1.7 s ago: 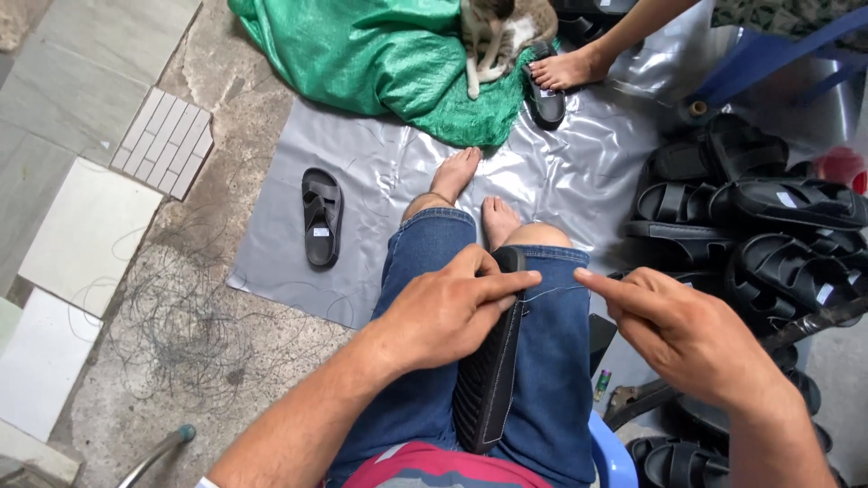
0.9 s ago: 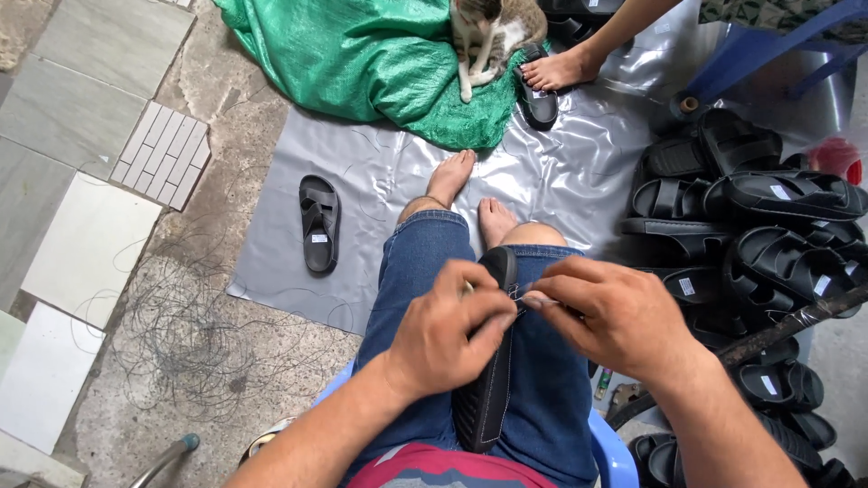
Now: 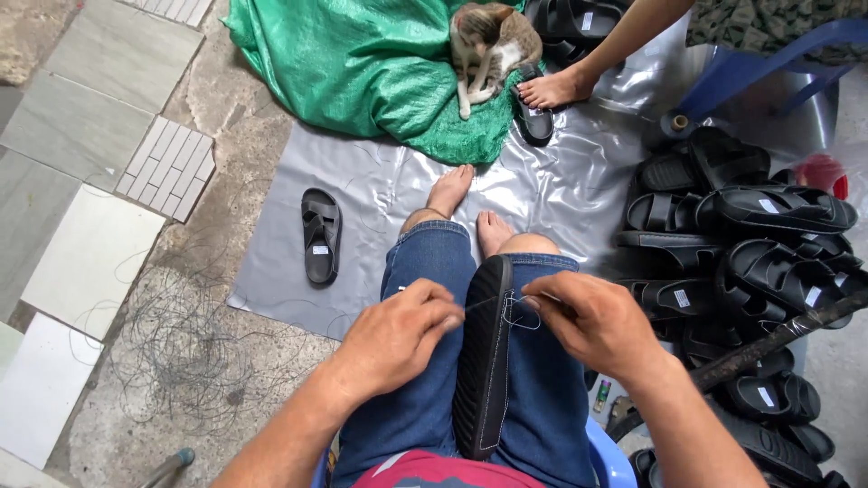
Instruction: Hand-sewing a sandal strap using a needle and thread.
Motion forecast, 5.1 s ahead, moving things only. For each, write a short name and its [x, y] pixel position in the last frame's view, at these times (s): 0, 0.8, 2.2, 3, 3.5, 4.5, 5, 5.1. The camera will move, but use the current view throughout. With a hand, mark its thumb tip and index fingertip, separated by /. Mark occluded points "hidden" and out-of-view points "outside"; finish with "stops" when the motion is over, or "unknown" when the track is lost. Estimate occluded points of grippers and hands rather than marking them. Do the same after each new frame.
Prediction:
black slide sandal: [484, 355] [476, 357] [468, 349] [480, 338] [487, 334] [487, 331] [483, 337] [483, 337]
sewing awl needle: [529, 290] [515, 302] [506, 322] [510, 311] [523, 307] [518, 305] stops
thin sewing thread: [519, 310] [500, 305] [499, 325] hidden hidden hidden [482, 320] [496, 319]
left hand: [452, 324]/[459, 321] [490, 344]/[483, 275] [466, 347]/[476, 292] [486, 331]/[498, 288] [508, 328]/[518, 280] [509, 327]/[497, 261] [458, 339]/[466, 334] [481, 340]/[492, 328]
right hand: [530, 305]/[527, 296] [514, 313]/[508, 312] [540, 344]/[507, 321] [546, 327]/[509, 310] [553, 320]/[526, 305] [534, 313]/[528, 303] [542, 326]/[517, 311] [538, 327]/[515, 311]

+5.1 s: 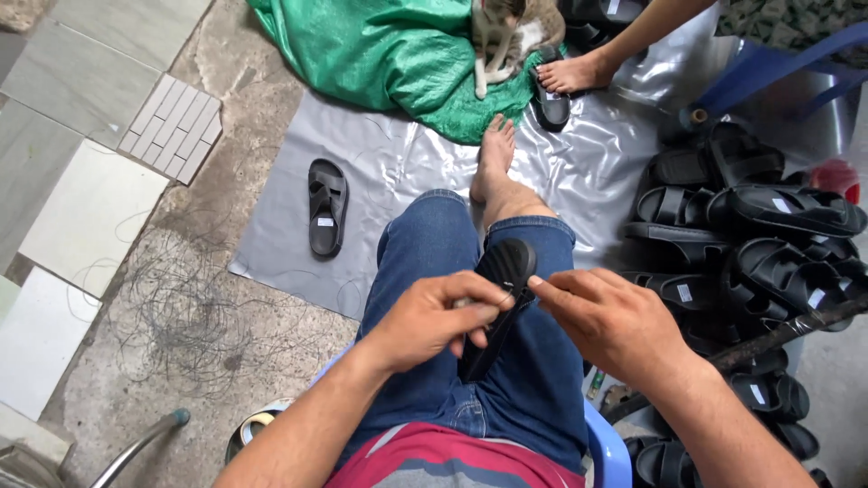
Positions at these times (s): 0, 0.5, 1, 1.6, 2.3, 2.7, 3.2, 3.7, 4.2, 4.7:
sewing awl needle: [526, 283] [528, 280] [559, 278] [534, 287] [612, 224] [590, 235] [593, 255] [514, 290] [533, 285] [535, 283]
thin sewing thread: [510, 293] [524, 288] [538, 284] [518, 295] [520, 281] [530, 276] [540, 269] [553, 266] [553, 266] hidden
left hand: [495, 311]/[507, 300] [501, 308]/[519, 275] [522, 311]/[525, 258] [498, 318]/[505, 314] [447, 333]/[474, 349] [489, 289]/[504, 267] [357, 241]/[351, 251] [497, 309]/[507, 251] [520, 304]/[526, 246] [525, 305]/[530, 245]
right hand: [551, 304]/[530, 286] [552, 306]/[528, 286] [600, 323]/[563, 273] [527, 307]/[524, 296] [583, 230]/[578, 236] [580, 232]/[575, 242] [618, 281]/[604, 257] [557, 318]/[524, 292] [560, 312]/[537, 289] [544, 297]/[541, 284]

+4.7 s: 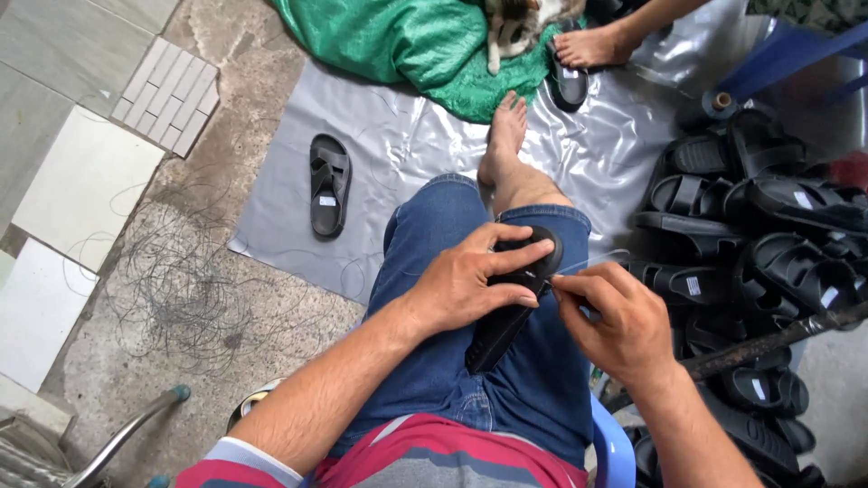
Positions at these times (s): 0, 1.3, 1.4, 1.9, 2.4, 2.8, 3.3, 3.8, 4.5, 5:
black slide sandal: [513, 301] [507, 308] [508, 309] [505, 310] [510, 309] [504, 307] [501, 307] [496, 299] [516, 283] [457, 336]
sewing awl needle: [549, 279] [591, 277] [596, 287] [636, 328] [547, 278] [535, 349] [601, 282] [701, 305] [599, 378] [574, 395]
thin sewing thread: hidden [565, 274] [569, 276] [566, 289] [538, 281] [510, 299] [528, 294] [543, 287] [564, 288] hidden
left hand: [539, 303]/[547, 240] [513, 294]/[546, 258] [527, 307]/[546, 261] [542, 297]/[545, 290] [515, 279]/[522, 256] [446, 342]/[466, 359] [497, 302]/[511, 273] [366, 239]/[394, 242] [542, 301]/[550, 232] [446, 320]/[442, 322]
right hand: [557, 293]/[556, 280] [626, 330]/[595, 276] [634, 340]/[603, 286] [577, 336]/[599, 299] [548, 285]/[544, 270] [509, 339]/[506, 333] [574, 293]/[568, 298] [669, 295]/[656, 291] [588, 370]/[581, 368] [572, 405]/[574, 398]

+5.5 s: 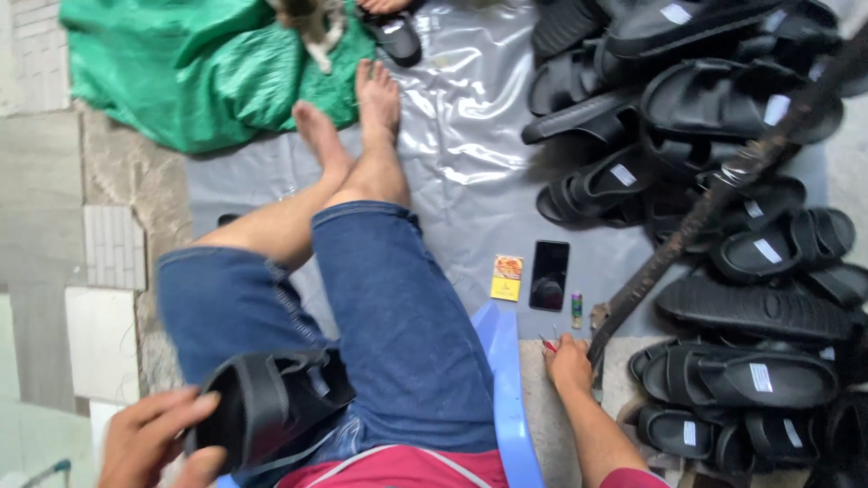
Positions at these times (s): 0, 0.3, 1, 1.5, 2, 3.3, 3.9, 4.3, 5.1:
black slide sandal: [269, 404] [278, 365] [254, 363] [259, 350] [254, 344] [331, 312] [351, 310] [364, 311] [357, 315]
red thread snips: [549, 346] [563, 349] [354, 347] [234, 362] [229, 347] [403, 304] [391, 342] [403, 332] [413, 324]
left hand: [217, 445]/[207, 404] [266, 415]/[224, 329] [211, 394]/[193, 382] [197, 372]/[205, 363] [196, 367]/[203, 360] [315, 357]/[304, 319] [331, 334]/[336, 325] [351, 334]/[362, 317] [342, 331]/[352, 321]
right hand: [547, 348]/[559, 347] [563, 335]/[574, 342] [372, 349]/[370, 325] [255, 361]/[233, 342] [244, 348]/[226, 335] [408, 313]/[410, 283] [391, 354]/[398, 327] [400, 347]/[416, 326] [410, 343]/[425, 322]

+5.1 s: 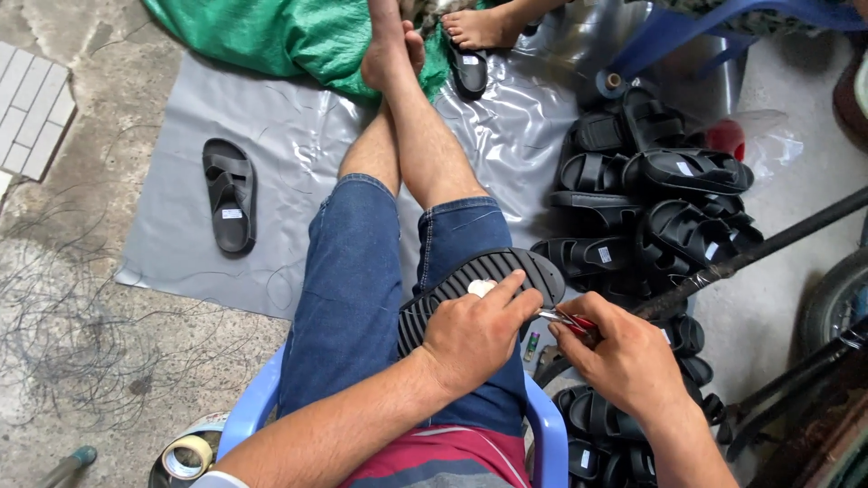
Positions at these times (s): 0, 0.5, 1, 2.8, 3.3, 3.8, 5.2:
black slide sandal: [480, 298] [480, 295] [426, 238] hidden hidden hidden hidden
red thread snips: [570, 320] [567, 272] [504, 321] [551, 367] [506, 353] hidden hidden
left hand: [517, 309]/[530, 303] [522, 309]/[530, 299] [416, 276]/[423, 238] [178, 301]/[183, 282] [381, 46]/[396, 5] [272, 250]/[272, 232] [204, 184]/[219, 189]
right hand: [557, 334]/[566, 321] [552, 280]/[558, 264] [480, 324]/[491, 310] [535, 374]/[545, 376] [508, 357]/[517, 353] [531, 296]/[531, 299] outside

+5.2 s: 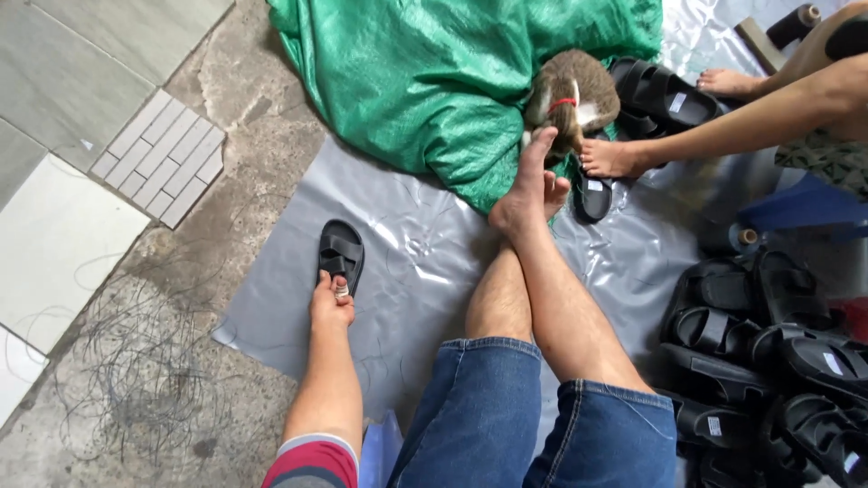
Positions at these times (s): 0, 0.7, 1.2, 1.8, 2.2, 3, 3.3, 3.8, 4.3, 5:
black slide sandal: [339, 264] [436, 262] outside outside outside outside outside outside outside outside
left hand: [322, 270]/[333, 277] [410, 292]/[411, 278] outside outside outside outside outside outside outside outside
right hand: [558, 138]/[552, 147] [545, 145]/[542, 181] outside outside outside outside outside outside outside outside

